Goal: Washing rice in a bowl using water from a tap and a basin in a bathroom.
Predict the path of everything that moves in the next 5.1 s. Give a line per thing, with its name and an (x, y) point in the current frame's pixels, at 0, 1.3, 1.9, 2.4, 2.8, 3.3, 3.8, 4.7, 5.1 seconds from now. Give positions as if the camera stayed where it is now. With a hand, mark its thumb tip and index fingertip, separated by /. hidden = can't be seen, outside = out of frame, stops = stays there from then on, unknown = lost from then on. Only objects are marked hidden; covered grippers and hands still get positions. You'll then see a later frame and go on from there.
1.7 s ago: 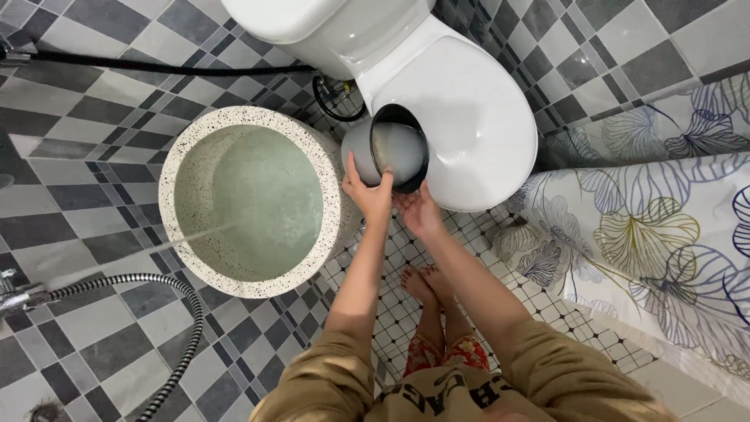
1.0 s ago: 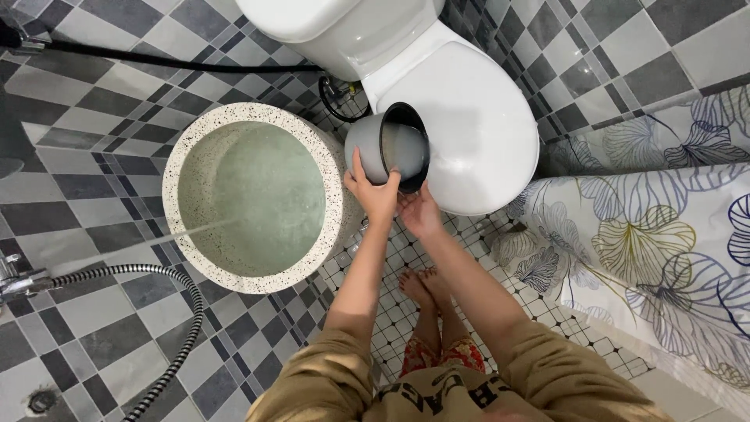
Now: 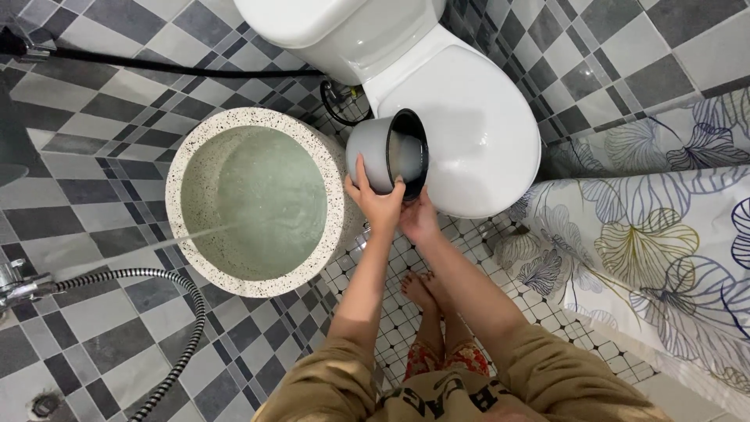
grey pot with black interior, holding rice: (388, 154) (385, 155) (381, 155) (310, 201) (250, 224) (220, 225) stops
left hand: (398, 180)/(358, 153) (404, 180)/(361, 153) (363, 184)/(331, 168) (289, 237)/(275, 216) (235, 265)/(235, 253) (210, 264)/(220, 257) (216, 262)/(213, 255) stops
right hand: (425, 184)/(403, 180) (419, 185)/(393, 178) (428, 179)/(413, 170) (361, 192)/(351, 174) (272, 195)/(281, 185) (221, 194)/(248, 185) (234, 196)/(240, 199) (234, 207)/(231, 200) (240, 205)/(238, 199)

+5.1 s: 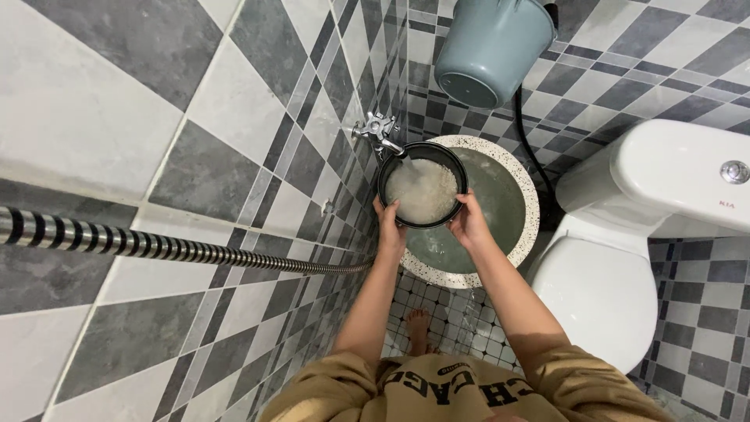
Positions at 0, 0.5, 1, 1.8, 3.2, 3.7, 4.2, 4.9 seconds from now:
grey pot with black interior, holding rice: (422, 185) (422, 185) (424, 185) (425, 184) (429, 187) (457, 217) (534, 298) (574, 336)
left hand: (396, 201)/(380, 189) (396, 201)/(381, 188) (396, 200)/(381, 188) (397, 200)/(383, 185) (401, 201)/(389, 185) (426, 226)/(415, 204) (499, 290)/(501, 262) (541, 320)/(542, 286)
right hand: (459, 194)/(454, 186) (459, 197)/(454, 186) (459, 197)/(456, 188) (461, 199)/(456, 188) (463, 201)/(461, 191) (509, 234)/(502, 218) (531, 305)/(527, 285) (523, 321)/(534, 335)

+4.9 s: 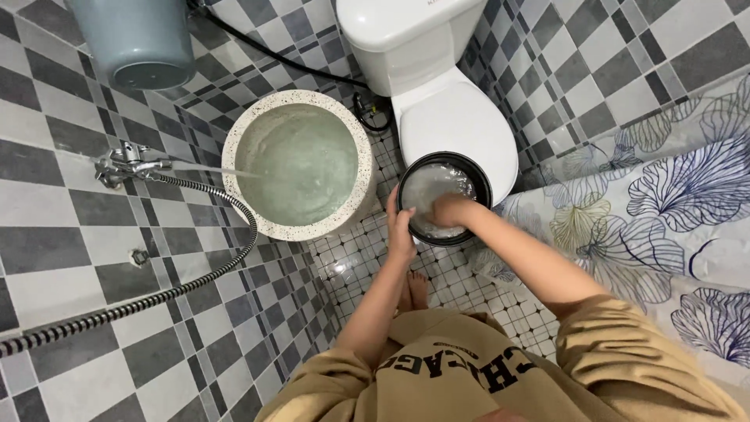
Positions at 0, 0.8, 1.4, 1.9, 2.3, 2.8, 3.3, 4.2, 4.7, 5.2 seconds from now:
right hand: (423, 217)/(443, 218) (444, 192)/(439, 177) (422, 235)/(417, 217) (453, 200)/(447, 194) (429, 205)/(441, 204) (424, 214)/(421, 200) (441, 185)/(426, 163) (431, 195)/(420, 198) (444, 191)/(448, 186) (408, 210)/(423, 210)

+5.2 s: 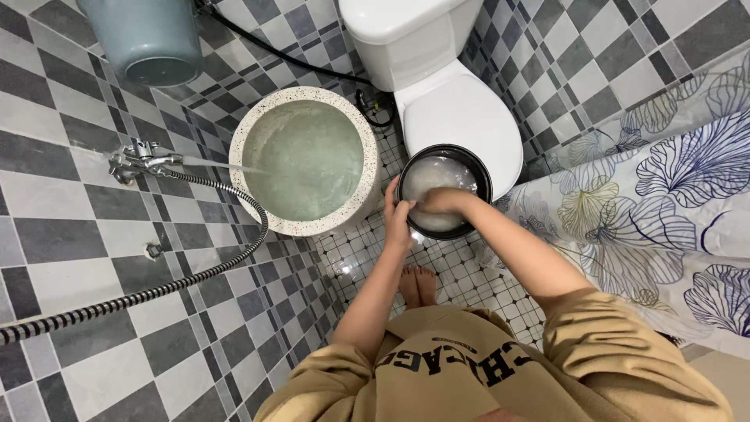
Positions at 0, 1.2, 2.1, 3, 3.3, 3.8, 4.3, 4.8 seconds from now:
right hand: (413, 208)/(427, 208) (415, 218)/(406, 206) (434, 193)/(442, 179) (441, 186)/(428, 181) (424, 198)/(415, 175) (418, 210)/(420, 199) (440, 187)/(432, 181) (417, 201)/(433, 202)

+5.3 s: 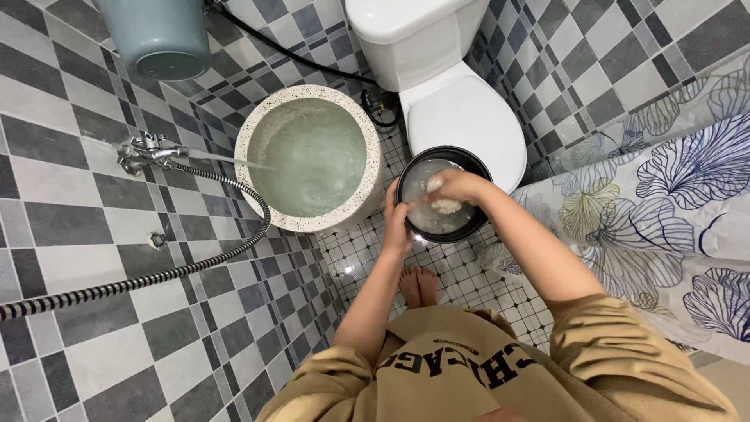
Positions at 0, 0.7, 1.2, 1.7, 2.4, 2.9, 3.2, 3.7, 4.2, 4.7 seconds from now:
right hand: (427, 203)/(425, 195) (411, 207)/(408, 200) (438, 193)/(429, 187) (433, 223)/(412, 197) (425, 223)/(409, 215) (446, 219)/(435, 197) (428, 216)/(419, 190) (435, 197)/(424, 189) (423, 194)/(429, 189) (416, 210)/(409, 187)

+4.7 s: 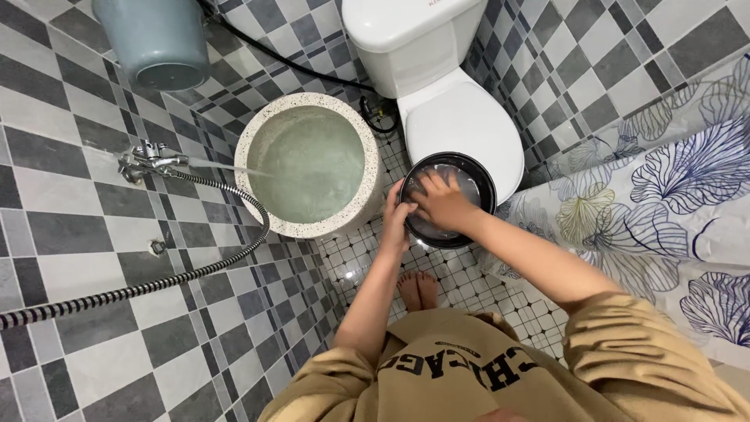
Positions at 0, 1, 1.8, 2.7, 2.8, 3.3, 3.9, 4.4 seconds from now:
grey pot with black interior, holding rice: (448, 200) (434, 192) (416, 190) (427, 175) (426, 175) (426, 174) stops
left hand: (412, 203)/(407, 178) (398, 200)/(393, 175) (386, 202)/(375, 179) (411, 179)/(393, 164) (411, 179)/(395, 163) (416, 177)/(393, 163) (419, 177)/(394, 159) (424, 177)/(397, 156)
right hand: (417, 212)/(409, 189) (448, 201)/(433, 192) (467, 193)/(450, 186) (460, 183)/(432, 181) (460, 182)/(433, 181) (458, 183)/(432, 184) (455, 182)/(431, 184) (453, 182)/(429, 179)

